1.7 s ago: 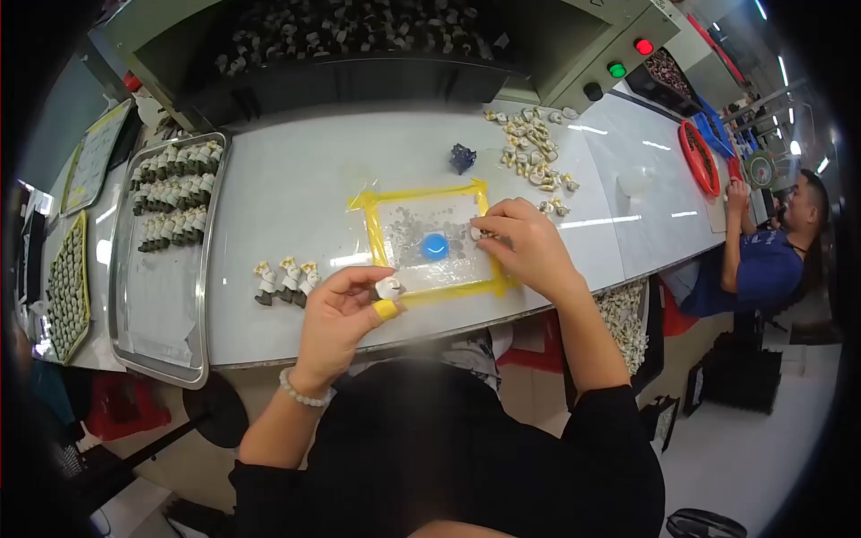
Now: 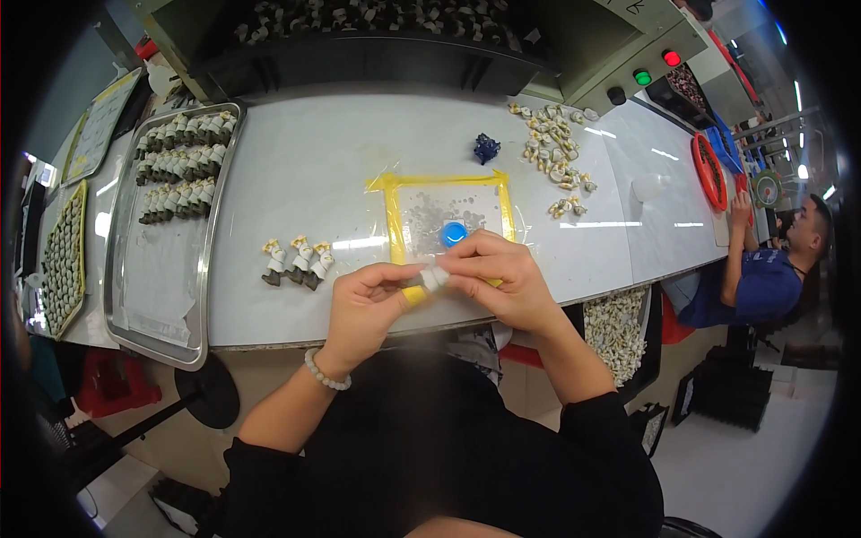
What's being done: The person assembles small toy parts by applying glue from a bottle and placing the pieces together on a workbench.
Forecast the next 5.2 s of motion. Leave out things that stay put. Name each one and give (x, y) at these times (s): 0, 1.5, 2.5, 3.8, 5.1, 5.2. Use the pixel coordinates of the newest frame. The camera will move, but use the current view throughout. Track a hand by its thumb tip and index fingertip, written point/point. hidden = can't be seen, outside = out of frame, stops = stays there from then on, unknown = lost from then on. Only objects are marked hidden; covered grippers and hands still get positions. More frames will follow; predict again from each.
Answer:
white and olive toy body: (430, 280) (419, 303) (355, 295) (321, 280) (200, 243) (200, 236)
small white and yellow toy head: (445, 274) (438, 300) (378, 286) (333, 256) hidden hidden
bunch of three assembled toy figurines: (297, 262) (297, 262) (297, 262) (301, 259) (185, 245) (184, 238)
left hand: (414, 289)/(417, 264) (394, 285)/(436, 285) (275, 303)/(262, 270) (328, 300)/(303, 258) (205, 253)/(179, 243) (205, 246)/(180, 239)
right hand: (454, 281)/(440, 259) (433, 319)/(431, 282) (381, 295)/(374, 275) (358, 282)/(346, 270) (441, 299)/(437, 285) (439, 301)/(435, 286)

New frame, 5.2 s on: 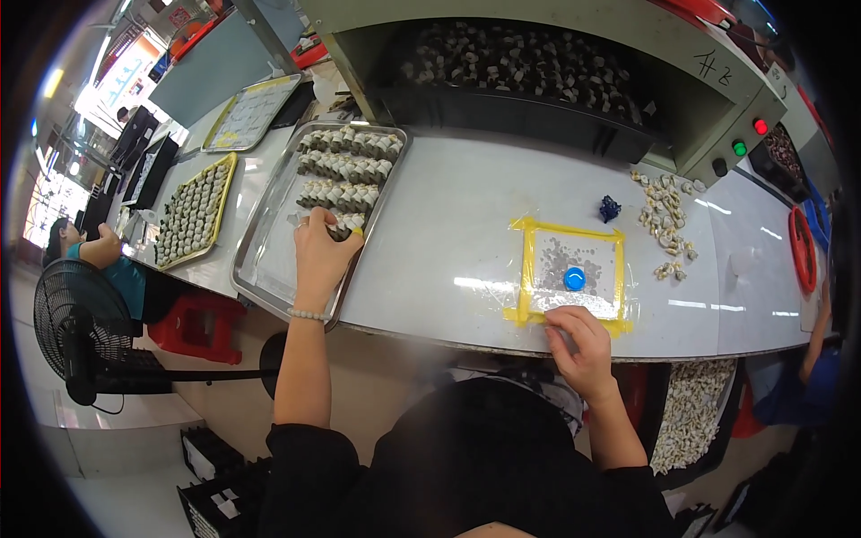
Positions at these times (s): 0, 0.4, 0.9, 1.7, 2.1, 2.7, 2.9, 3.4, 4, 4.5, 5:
left hand: (355, 238)/(332, 225) (345, 232)/(329, 222) (446, 250)/(431, 212) (457, 121)/(455, 102) (470, 77)/(451, 58) (492, 70)/(485, 49) (519, 75)/(512, 52) (541, 93)/(538, 64) (518, 116)/(534, 74) (524, 114)/(539, 81) (526, 105)/(536, 72)
right hand: (550, 330)/(550, 315) (586, 329)/(588, 317) (673, 307)/(682, 290) (607, 150)/(605, 122) (563, 80)/(568, 68) (546, 59)/(553, 45) (534, 63)/(541, 48) (547, 97)/(552, 68) (549, 117)/(549, 77) (537, 117)/(541, 82) (532, 105)/(536, 72)

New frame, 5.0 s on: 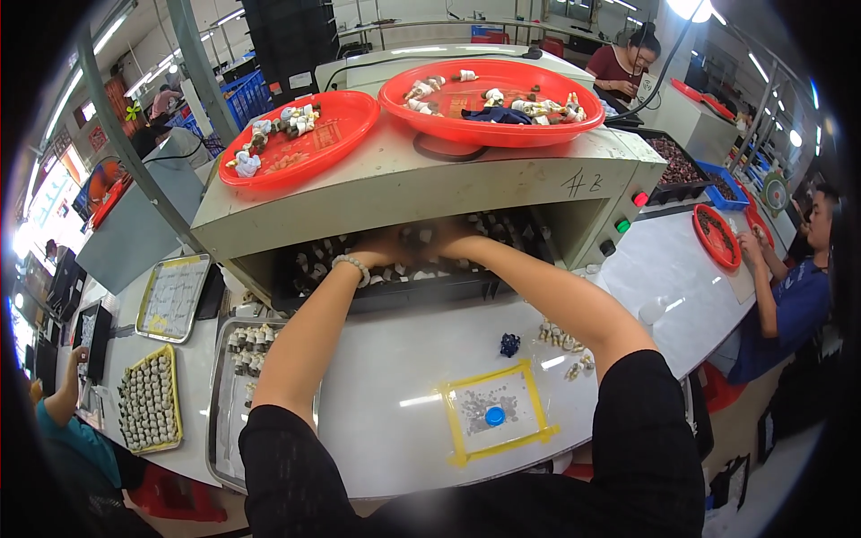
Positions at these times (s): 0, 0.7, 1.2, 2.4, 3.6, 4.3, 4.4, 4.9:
handful of white and olive toy bodies: (418, 242) (413, 244) (388, 326) (370, 376) stops
handful of white and olive toy bodies: hidden hidden hidden hidden (430, 258) (418, 244) (416, 238) (411, 237)
left hand: (412, 264)/(414, 222) (407, 236)/(406, 228) (389, 349)/(388, 313) (362, 274)/(343, 241) (420, 280)/(419, 239) (416, 262)/(414, 233) (414, 257)/(412, 231) (410, 243)/(405, 230)
right hand: (417, 256)/(414, 217) (409, 237)/(414, 223) (394, 349)/(386, 311) (458, 268)/(460, 223) (444, 276)/(440, 240) (424, 266)/(412, 233) (419, 260)/(409, 226) (406, 246)/(405, 214)

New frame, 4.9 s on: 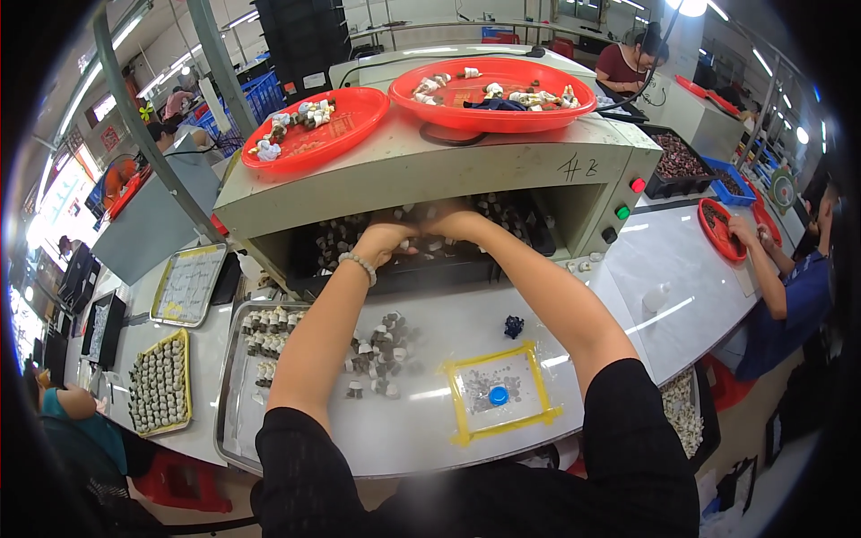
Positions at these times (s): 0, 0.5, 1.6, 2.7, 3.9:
handful of white and olive toy bodies: (422, 226) (394, 289) (395, 322) stops
left hand: (421, 230)/(416, 218) (399, 308)/(396, 285) (391, 415)/(371, 385) (408, 419)/(384, 392) (403, 420)/(383, 393)
right hand: (417, 233)/(416, 204) (402, 303)/(395, 283) outside unknown

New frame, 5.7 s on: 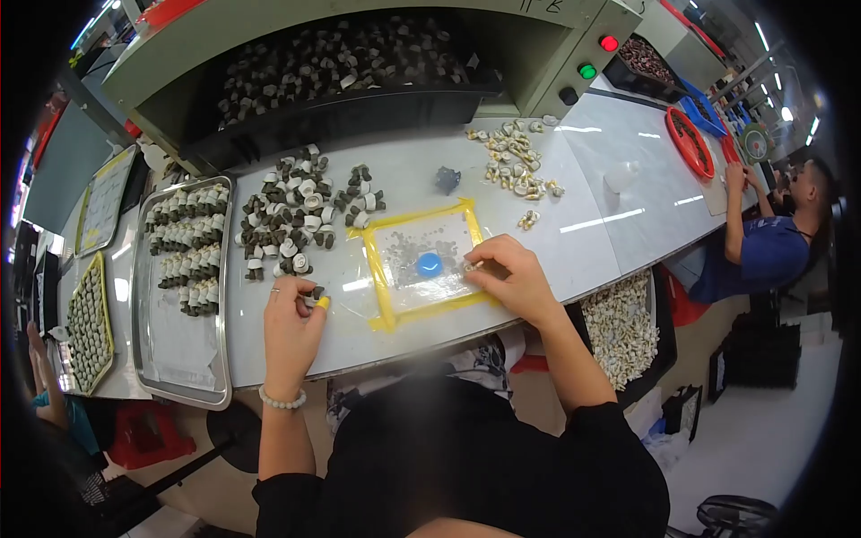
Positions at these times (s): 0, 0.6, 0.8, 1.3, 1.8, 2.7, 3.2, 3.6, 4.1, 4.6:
white and olive toy body: (312, 295) (396, 298) (400, 289) (407, 292) (414, 290) (405, 290) (408, 292) (413, 291) (419, 299) (325, 307)
small white and yellow toy head: (470, 266) (447, 266) (436, 264) (437, 265) (444, 279) (435, 264) (439, 260) (441, 280) (435, 294) (333, 296)
left hand: (317, 303)/(314, 291) (389, 299)/(393, 284) (399, 300)/(398, 276) (405, 305)/(400, 281) (406, 304)/(403, 284) (401, 303)/(397, 283) (403, 306)/(400, 286) (406, 306)/(402, 286) (411, 311)/(411, 295) (320, 328)/(315, 311)
right hand: (476, 273)/(470, 251) (456, 276)/(447, 254) (446, 274)/(434, 255) (446, 274)/(433, 256) (447, 286)/(437, 265) (444, 271)/(434, 257) (447, 269)/(438, 252) (446, 289)/(436, 266) (443, 305)/(431, 283) (607, 205)/(619, 191)

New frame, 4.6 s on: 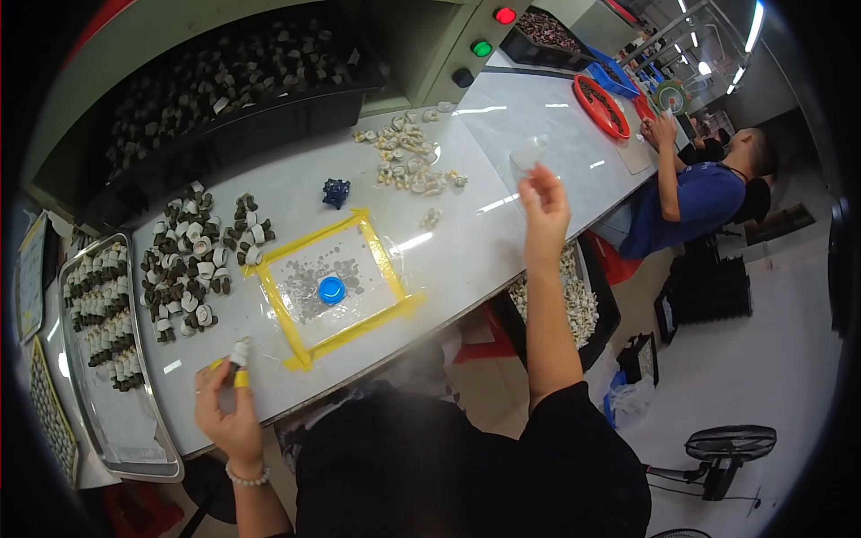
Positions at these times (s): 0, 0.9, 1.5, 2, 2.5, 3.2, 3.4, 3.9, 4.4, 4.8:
white and olive toy body: (238, 358) (213, 376) stops
small white and yellow toy head: (245, 343) (209, 357) stops
translucent white glue bottle: (527, 155) (442, 233) (402, 269) (391, 267) (400, 267) (522, 181) (647, 129) (696, 82) (520, 159) (519, 157)
left hand: (243, 378)/(232, 362) (232, 387)/(207, 364) (241, 387)/(208, 364) unknown
right hand: (518, 186)/(529, 169) (439, 246)/(430, 215) (400, 290)/(395, 259) (399, 285)/(392, 256) (397, 291)/(391, 253) (537, 196)/(508, 144) (678, 148)/(646, 80) (726, 103)/(702, 57) (516, 158)/(528, 147) (458, 145)/(456, 127)

